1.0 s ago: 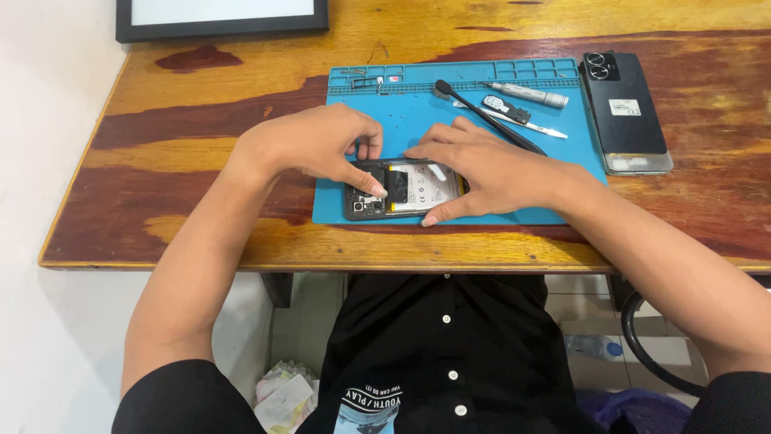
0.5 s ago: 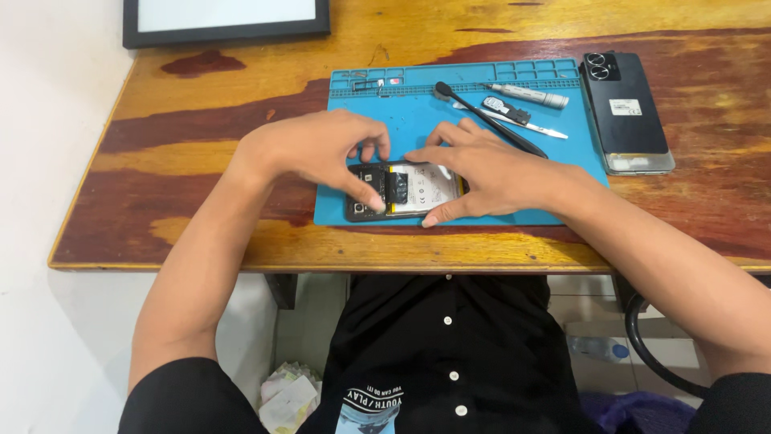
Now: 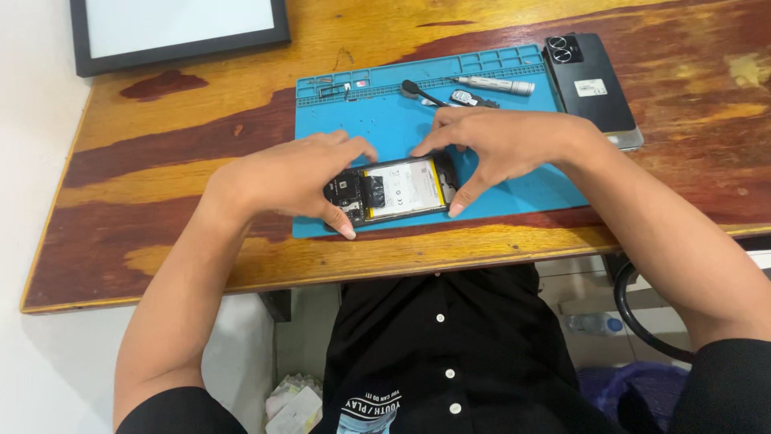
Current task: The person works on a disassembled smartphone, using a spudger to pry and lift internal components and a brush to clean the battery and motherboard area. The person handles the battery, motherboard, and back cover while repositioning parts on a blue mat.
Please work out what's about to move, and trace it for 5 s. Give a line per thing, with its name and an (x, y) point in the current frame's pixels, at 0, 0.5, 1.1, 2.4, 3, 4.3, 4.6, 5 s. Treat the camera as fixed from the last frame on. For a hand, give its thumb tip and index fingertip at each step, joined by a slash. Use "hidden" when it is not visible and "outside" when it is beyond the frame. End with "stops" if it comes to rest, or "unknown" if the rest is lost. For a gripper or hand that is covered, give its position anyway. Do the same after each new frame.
opened black smartphone with exposed battery: (390, 190) (392, 193) (394, 193) (383, 79) (383, 74) (391, 105) (394, 114) (422, 123)
left hand: (347, 237)/(371, 164) (345, 240)/(377, 164) (348, 239)/(371, 165) (329, 74)/(341, 51) (312, 57)/(335, 71) (326, 64)/(340, 103) (356, 90)/(363, 99) (385, 118)/(395, 120)
right hand: (459, 219)/(412, 153) (454, 221)/(411, 151) (454, 217)/(424, 148) (455, 76)/(440, 56) (455, 70)/(433, 50) (454, 56)/(443, 90) (444, 70)/(437, 90) (447, 58)/(452, 81)

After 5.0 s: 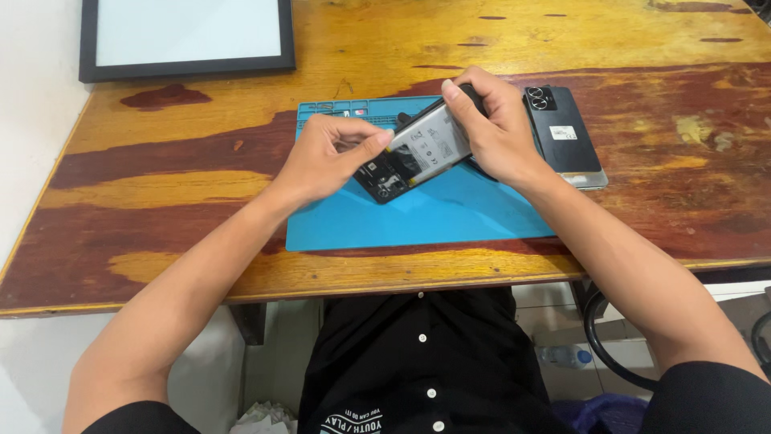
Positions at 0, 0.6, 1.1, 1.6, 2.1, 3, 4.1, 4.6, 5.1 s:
opened black smartphone with exposed battery: (419, 146) (409, 152) (408, 182) (402, 164) (400, 160) (408, 200) stops
left hand: (386, 138)/(394, 141) (387, 151)/(386, 142) (399, 194)/(385, 180) (387, 160)/(384, 152) (358, 145)/(355, 149) (363, 182)/(360, 177) (381, 250)/(381, 185) stops
right hand: (447, 91)/(448, 111) (444, 130)/(444, 131) (425, 194)/(430, 178) (454, 169)/(448, 152) (457, 148)/(449, 149) (455, 228)/(448, 166) (455, 235)/(450, 179) (459, 236)/(439, 171) (458, 235)/(437, 182)

